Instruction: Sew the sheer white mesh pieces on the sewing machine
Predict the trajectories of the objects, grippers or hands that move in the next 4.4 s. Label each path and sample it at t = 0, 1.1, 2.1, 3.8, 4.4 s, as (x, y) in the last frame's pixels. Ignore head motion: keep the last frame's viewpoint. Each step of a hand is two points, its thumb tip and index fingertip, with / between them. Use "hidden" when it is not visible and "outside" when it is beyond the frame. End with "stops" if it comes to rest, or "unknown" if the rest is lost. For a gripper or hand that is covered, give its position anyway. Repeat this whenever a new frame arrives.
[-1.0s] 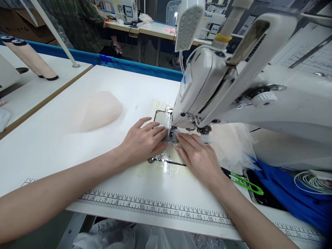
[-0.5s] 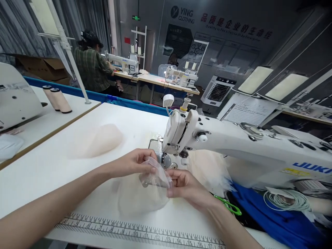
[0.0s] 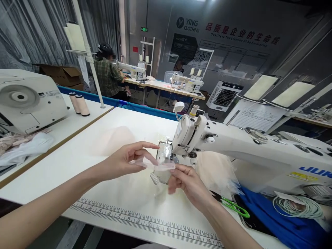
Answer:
sheer white mesh piece: (155, 177) (129, 172) (119, 140) hidden hidden
left hand: (146, 166)/(157, 149) (132, 156)/(124, 168) (111, 129)/(113, 125) (148, 177)/(154, 178) (214, 198)/(208, 196)
right hand: (170, 167)/(162, 169) (147, 158)/(143, 150) (131, 139)/(131, 129) (230, 177)/(221, 175) (216, 167)/(210, 167)

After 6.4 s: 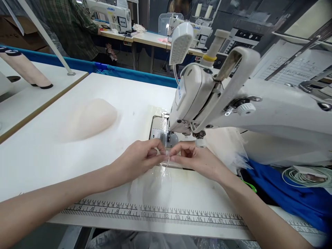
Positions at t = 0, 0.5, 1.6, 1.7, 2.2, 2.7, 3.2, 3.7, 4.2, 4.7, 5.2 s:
sheer white mesh piece: (158, 176) (163, 172) (163, 178) (164, 180) (167, 166) (170, 161) (171, 158) (171, 157) (173, 155) (173, 156) (176, 151)
left hand: (166, 156)/(161, 158) (158, 156)/(160, 158) (161, 162)/(162, 165) (166, 167)/(161, 174) (160, 155)/(165, 154) (166, 157)/(171, 150) (168, 156)/(172, 146) (169, 156)/(171, 145) (167, 156)/(169, 145) (161, 156)/(158, 162) (169, 148)/(158, 158)
right hand: (170, 156)/(172, 160) (169, 160)/(167, 158) (176, 170)/(170, 171) (174, 169)/(170, 173) (170, 152)/(168, 155) (180, 151)/(174, 145) (179, 151)/(175, 142) (180, 150)/(175, 142) (184, 148)/(178, 139) (184, 161)/(184, 165) (183, 148)/(178, 148)

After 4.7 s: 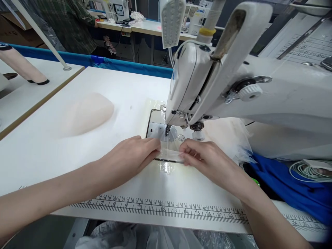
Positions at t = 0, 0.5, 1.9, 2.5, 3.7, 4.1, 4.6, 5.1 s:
sheer white mesh piece: (170, 150) (174, 145) (168, 146) (170, 145) (167, 142) (167, 140) (168, 139) (166, 142)
left hand: (158, 151)/(154, 157) (166, 142)/(155, 152) (160, 141)/(162, 144) (166, 140)/(165, 147) (161, 141)/(167, 140) (161, 138)/(166, 136) (161, 136)/(167, 135) (165, 142)/(159, 142)
right hand: (182, 155)/(181, 159) (181, 141)/(177, 142) (179, 143)/(170, 143) (175, 142)/(172, 142) (179, 143)/(170, 143) (178, 141)/(169, 139) (178, 140)/(170, 137) (182, 146)/(168, 143)

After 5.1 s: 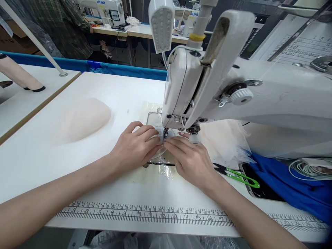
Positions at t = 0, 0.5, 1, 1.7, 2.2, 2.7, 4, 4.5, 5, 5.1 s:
sheer white mesh piece: (163, 145) (165, 146) (167, 148) (166, 147) (166, 147) (165, 146) (163, 142) (163, 139) (155, 151) (153, 152)
left hand: (162, 146)/(156, 146) (161, 151)/(165, 145) (166, 160)/(166, 144) (167, 172)/(166, 147) (158, 159)/(167, 152) (158, 157)/(165, 150) (160, 154)/(163, 143) (162, 149)/(163, 135) (164, 174)/(159, 166) (165, 185)/(159, 175)
right hand: (180, 149)/(166, 146) (177, 149)/(169, 145) (174, 146)/(170, 135) (176, 148)/(169, 143) (177, 155)/(169, 156) (176, 155)/(168, 155) (177, 149)/(167, 144) (178, 145)/(168, 141) (173, 154)/(156, 147) (169, 157)/(154, 151)

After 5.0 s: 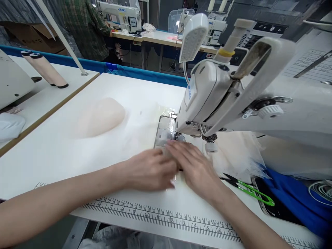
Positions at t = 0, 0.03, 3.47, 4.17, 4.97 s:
left hand: (175, 178)/(170, 169) (176, 189)/(169, 178) (165, 166)/(167, 161) (166, 158)/(168, 160) (166, 163)/(166, 167)
right hand: (185, 158)/(168, 150) (181, 161)/(166, 154) (175, 166)/(175, 167) (178, 165)/(172, 159) (178, 162)/(176, 167)

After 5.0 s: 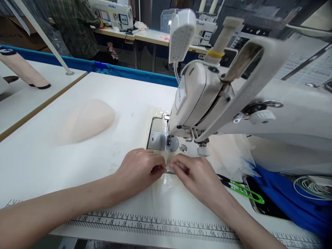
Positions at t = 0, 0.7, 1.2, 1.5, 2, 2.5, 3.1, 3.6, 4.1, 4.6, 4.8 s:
sheer white mesh piece: (168, 174) (169, 164) (170, 159) (171, 158) (171, 158) (173, 159) (177, 161) (175, 155) (172, 161) (172, 157) (171, 156)
left hand: (162, 167)/(161, 171) (164, 161)/(171, 156) (167, 163)/(169, 153) (168, 162)/(168, 153) (168, 160)/(169, 151) (166, 175)/(171, 160) (168, 150)/(171, 156) (163, 148)/(171, 153) (168, 157)/(166, 164) (163, 165)/(172, 160) (163, 163)/(171, 158)
right hand: (174, 164)/(173, 171) (176, 156)/(174, 153) (175, 154)/(174, 143) (175, 152)/(174, 141) (177, 151)/(174, 140) (172, 179)/(175, 170) (172, 163)/(174, 151) (185, 154)/(174, 148) (181, 157)/(175, 156) (184, 162)/(174, 161) (183, 160)/(174, 159)

